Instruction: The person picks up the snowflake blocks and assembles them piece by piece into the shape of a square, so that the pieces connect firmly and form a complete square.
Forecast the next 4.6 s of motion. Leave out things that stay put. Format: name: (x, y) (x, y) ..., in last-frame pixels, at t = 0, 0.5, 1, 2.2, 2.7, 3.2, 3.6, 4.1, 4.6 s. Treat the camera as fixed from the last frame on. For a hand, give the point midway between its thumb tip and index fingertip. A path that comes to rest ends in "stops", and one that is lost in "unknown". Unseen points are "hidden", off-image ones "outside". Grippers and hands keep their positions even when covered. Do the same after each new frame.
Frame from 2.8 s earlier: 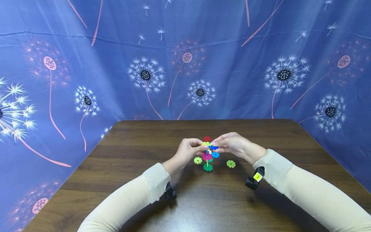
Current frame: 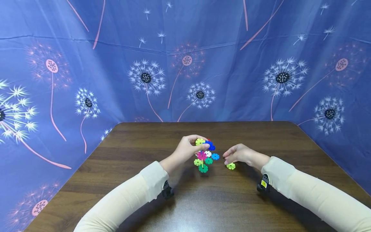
dark blue snowflake block: (209, 145) (209, 145) (208, 145) (209, 147) (209, 147) (210, 148) (207, 147) (204, 146) (201, 146)
lime snowflake block: (231, 166) (231, 166) (232, 164) (219, 148) (217, 148) (216, 148) (214, 146) (212, 146) (208, 147)
right hand: (228, 161) (231, 168) (230, 167) (222, 148) (220, 148) (219, 148) (218, 147) (218, 145) (220, 144)

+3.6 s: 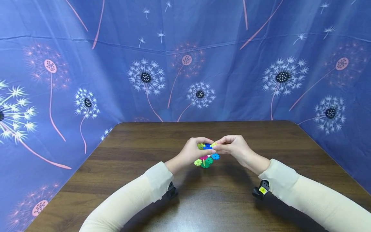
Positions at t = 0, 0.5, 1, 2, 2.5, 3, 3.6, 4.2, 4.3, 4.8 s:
multicolored snowflake block assembly: (204, 157) (202, 158) (198, 158) stops
dark blue snowflake block: (207, 147) (204, 146) (201, 146) stops
lime snowflake block: (214, 146) (212, 146) (208, 147) stops
light blue snowflake block: (215, 157) (215, 157) (215, 157) (214, 156) (215, 156) (218, 158) (220, 153) (218, 149) (217, 149) (214, 148)
left hand: (219, 148) (217, 148) (212, 149) stops
right hand: (218, 147) (219, 145) (220, 144) (217, 156) (218, 158) (220, 157) (223, 152) (221, 149) (221, 149) (218, 147)

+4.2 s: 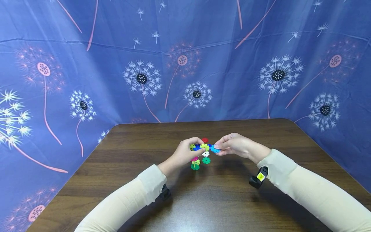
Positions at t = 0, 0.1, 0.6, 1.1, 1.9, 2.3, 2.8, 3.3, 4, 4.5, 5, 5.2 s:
multicolored snowflake block assembly: (195, 159) (195, 159) (195, 158) (195, 159) (192, 157) (188, 158) (183, 159) stops
dark blue snowflake block: (197, 148) (197, 147) (196, 146) (196, 148) (194, 146) (191, 146) stops
lime snowflake block: (205, 148) (205, 147) (204, 146) (204, 148) (200, 146) (197, 145) stops
light blue snowflake block: (215, 149) (214, 149) (212, 148) (210, 150) (207, 148) (204, 147) stops
right hand: (218, 148) (218, 148) (215, 147) (213, 149) (210, 147) (207, 146) (209, 145) (211, 150) (208, 154) (209, 154) (210, 153) (212, 151)

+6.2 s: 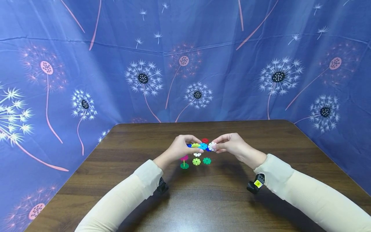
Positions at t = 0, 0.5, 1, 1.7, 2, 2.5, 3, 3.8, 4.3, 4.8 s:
multicolored snowflake block assembly: (184, 158) (185, 158) (186, 157) (187, 157) (187, 157) (188, 158) (194, 160) (200, 167) stops
lime snowflake block: (196, 146) (196, 146) (198, 145) (196, 144) (195, 144) (193, 143) (193, 149) (194, 157) stops
white snowflake block: (212, 146) (211, 146) (211, 146) (209, 147) (208, 146) (205, 142) (203, 144) (198, 148) (194, 148) (192, 149)
left hand: (206, 148) (207, 149) (208, 149) (212, 148) (212, 149) (208, 143) (207, 144) (202, 149) (197, 149) (196, 149)

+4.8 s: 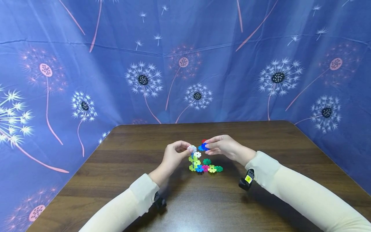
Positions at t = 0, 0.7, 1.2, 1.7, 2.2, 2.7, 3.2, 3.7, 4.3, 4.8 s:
dark blue snowflake block: (205, 147) (201, 150) (200, 151) (198, 152) (197, 150) stops
green snowflake block: (207, 162) (207, 162) (207, 162) (207, 162) (207, 162) (207, 162) (207, 162) (207, 160) (208, 153) (204, 149)
right hand: (209, 146) (204, 149) (202, 150) (201, 150) (204, 149) (212, 156) (210, 162) (210, 161) (210, 153) (207, 150)

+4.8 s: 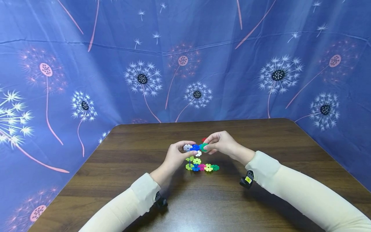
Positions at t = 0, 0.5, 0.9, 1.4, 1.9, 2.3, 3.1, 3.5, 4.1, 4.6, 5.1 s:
lime snowflake block: (197, 161) (197, 161) (197, 161) (197, 161) (197, 161) (197, 161) (197, 161) (197, 159) (202, 154) (207, 150) (207, 147)
right hand: (207, 148) (205, 149) (205, 149) (204, 148) (210, 147) (210, 144) (201, 162) (202, 162) (205, 152) (209, 149) (210, 147)

